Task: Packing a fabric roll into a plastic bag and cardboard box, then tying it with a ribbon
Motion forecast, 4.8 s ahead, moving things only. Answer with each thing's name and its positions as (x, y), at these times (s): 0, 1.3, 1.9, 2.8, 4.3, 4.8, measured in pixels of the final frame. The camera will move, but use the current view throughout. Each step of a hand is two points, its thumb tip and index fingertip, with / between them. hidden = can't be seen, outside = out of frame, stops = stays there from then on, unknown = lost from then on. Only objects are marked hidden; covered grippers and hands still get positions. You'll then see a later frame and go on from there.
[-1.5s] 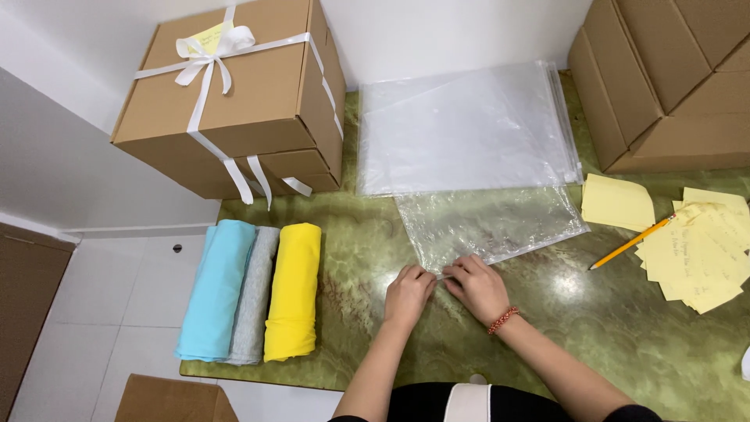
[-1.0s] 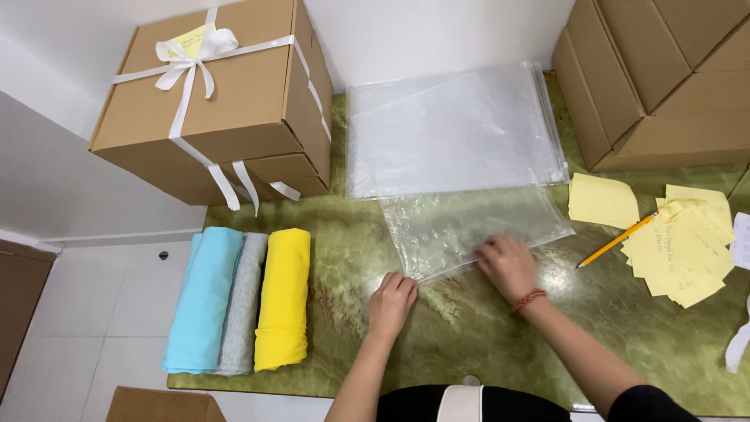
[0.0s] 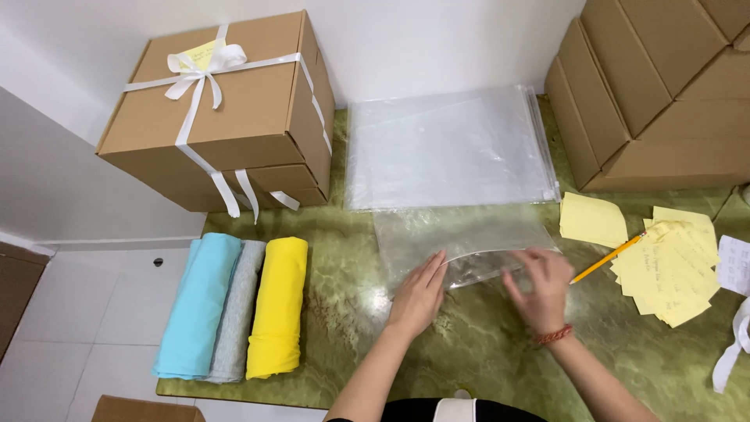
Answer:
clear plastic zip bag: (455, 217) (443, 218) (438, 224) (421, 228) (431, 226) (432, 226)
yellow fabric roll: (278, 308) (278, 308) (298, 308) (474, 278) (523, 297) (509, 346)
left hand: (440, 290)/(448, 262) (376, 270)/(376, 265) (311, 299)/(290, 304) (490, 275)/(463, 265) (418, 316)/(424, 312) (410, 297)/(422, 275)
right hand: (505, 268)/(510, 252) (446, 293)/(445, 259) (445, 292)/(448, 292) (496, 252)/(469, 258) (522, 285)/(517, 285) (497, 347)/(491, 329)

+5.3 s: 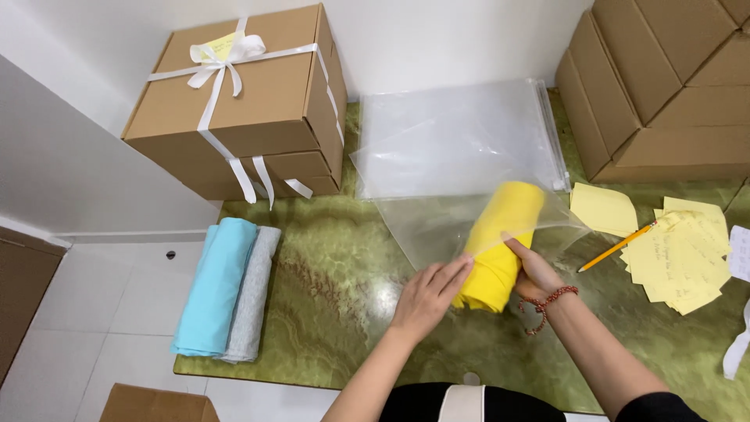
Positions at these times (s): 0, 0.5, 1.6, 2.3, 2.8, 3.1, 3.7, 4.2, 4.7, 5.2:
clear plastic zip bag: (459, 205) (458, 188) (465, 194) (440, 172) (422, 155) (439, 165) (445, 183) (446, 185) (449, 207) (445, 237)
yellow fabric roll: (498, 246) (472, 212) (464, 195) (432, 150) (414, 119) (416, 124) (416, 124) (413, 125) (424, 147) (425, 165)
left hand: (452, 280)/(469, 266) (418, 257)/(397, 232) (412, 247)/(416, 243) (417, 243)/(414, 232) (417, 242)/(411, 227) (415, 246)/(404, 230) (394, 257)/(394, 259) (390, 218)/(392, 222) (370, 218)/(374, 217) (374, 248)/(354, 238)
right hand: (500, 229)/(490, 239) (479, 204)/(466, 210) (459, 242)/(454, 212) (427, 184)/(423, 163) (456, 134)/(434, 117) (425, 169)/(429, 142) (548, 222)/(548, 221) (517, 184)/(522, 196) (547, 207)/(545, 208) (523, 248)/(536, 235)

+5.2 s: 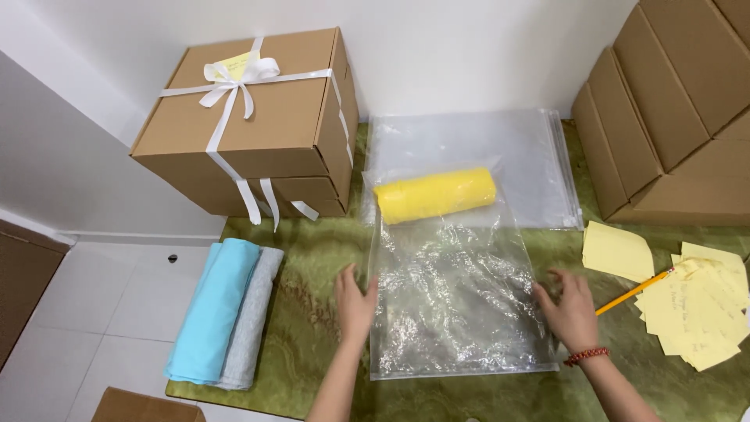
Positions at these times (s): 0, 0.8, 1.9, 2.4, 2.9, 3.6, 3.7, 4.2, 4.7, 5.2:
clear plastic zip bag: (451, 270) (443, 232) (448, 255) (453, 263) (450, 267) (451, 264) (450, 265) (450, 261) (445, 265) (452, 260)
left hand: (379, 277)/(359, 265) (432, 206)/(416, 176) (410, 254)/(396, 226) (434, 297)/(428, 268) (378, 315)/(364, 286) (377, 264)/(373, 262) (377, 264)/(371, 261) (404, 302)/(394, 286) (554, 369)/(553, 365) (466, 378)/(467, 368)
right hand: (532, 286)/(545, 273) (450, 191)/(453, 174) (459, 241)/(462, 219) (432, 306)/(432, 275) (524, 298)/(529, 270) (512, 246)/(519, 249) (510, 248)/(519, 250) (529, 297)/(536, 301) (558, 365)/(557, 370) (557, 360)/(567, 383)

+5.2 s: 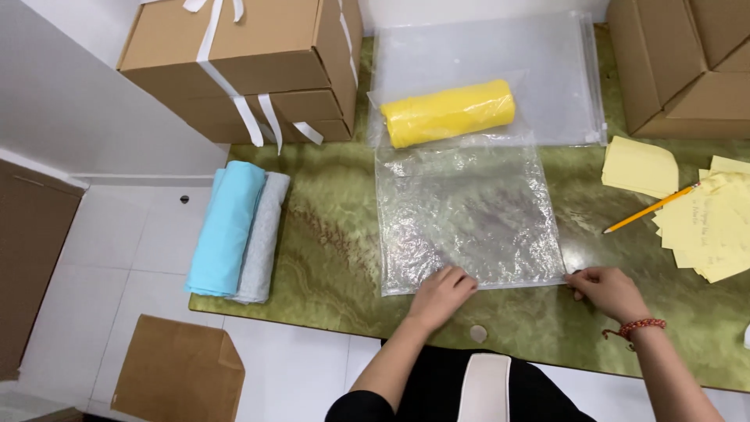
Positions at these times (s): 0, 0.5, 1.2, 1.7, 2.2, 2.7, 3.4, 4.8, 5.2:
clear plastic zip bag: (463, 182) (458, 180) (464, 187) (450, 111) (458, 165) (462, 223) (458, 226) (468, 232) (468, 229)
yellow fabric roll: (448, 113) (448, 113) (448, 113) (443, 87) (448, 152) (452, 193) (453, 198) (465, 206) (464, 204)
left hand: (472, 293)/(474, 285) (395, 289)/(384, 283) (387, 178)/(384, 180) (354, 87)/(359, 94) (355, 174)/(358, 185) (353, 232)/(361, 240) (384, 207)/(386, 223) (363, 198)/(369, 197) (398, 199)/(388, 204)
right hand: (565, 276)/(574, 297) (557, 260)/(574, 278) (535, 162)/(533, 172) (555, 58)/(550, 73) (575, 171)/(565, 174) (563, 223)/(554, 225) (526, 181)/(531, 181) (547, 183)/(547, 177) (517, 172)/(525, 179)

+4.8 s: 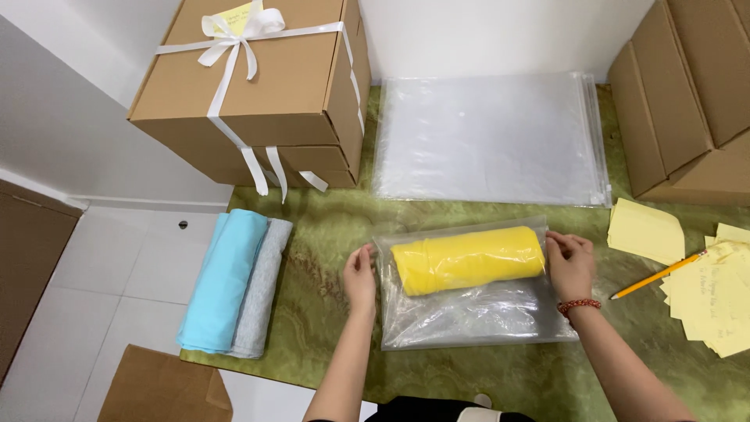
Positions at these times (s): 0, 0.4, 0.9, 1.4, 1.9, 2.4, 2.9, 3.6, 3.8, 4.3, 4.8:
clear plastic zip bag: (471, 287) (471, 287) (476, 297) (477, 296) (476, 296) (474, 296) (475, 298) (474, 299) (474, 300) (476, 302) (482, 323)
yellow fabric roll: (468, 259) (467, 258) (475, 278) (476, 285) (477, 294) (474, 292) (477, 295) (473, 285) (472, 285) (473, 285) (473, 293)
left hand: (366, 249)/(371, 247) (401, 254)/(390, 254) (411, 261)/(405, 267) (415, 259)/(406, 263) (416, 261)/(411, 265) (389, 249)/(389, 254) (382, 254)/(382, 254) (392, 291)/(395, 292) (395, 298)/(396, 298) (383, 303)/(388, 308) (456, 302)/(451, 278)
right hand: (551, 241)/(550, 234) (521, 232)/(528, 236) (526, 247)/(535, 259) (522, 255)/(530, 257) (520, 258)/(531, 262) (540, 241)/(541, 245) (554, 249)/(553, 250) (553, 288)/(557, 290) (556, 288)/(556, 290) (561, 290)/(560, 293) (530, 291)/(537, 272)

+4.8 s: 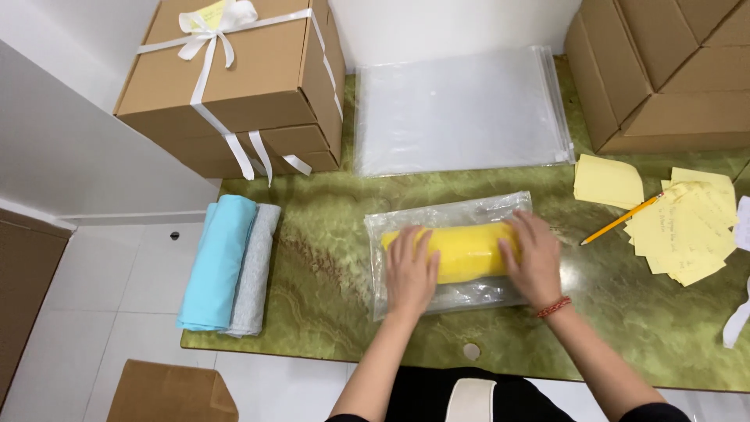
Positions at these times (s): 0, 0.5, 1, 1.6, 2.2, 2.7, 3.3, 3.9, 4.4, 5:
clear plastic zip bag: (455, 258) (460, 275) stops
flat brown cardboard box: hidden outside outside outside hidden outside (470, 92) (476, 149) (475, 159) (482, 143)
left hand: (436, 255)/(429, 233) (470, 232)/(465, 205) outside outside unknown
right hand: (503, 240)/(507, 221) (544, 183)/(567, 143) outside unknown

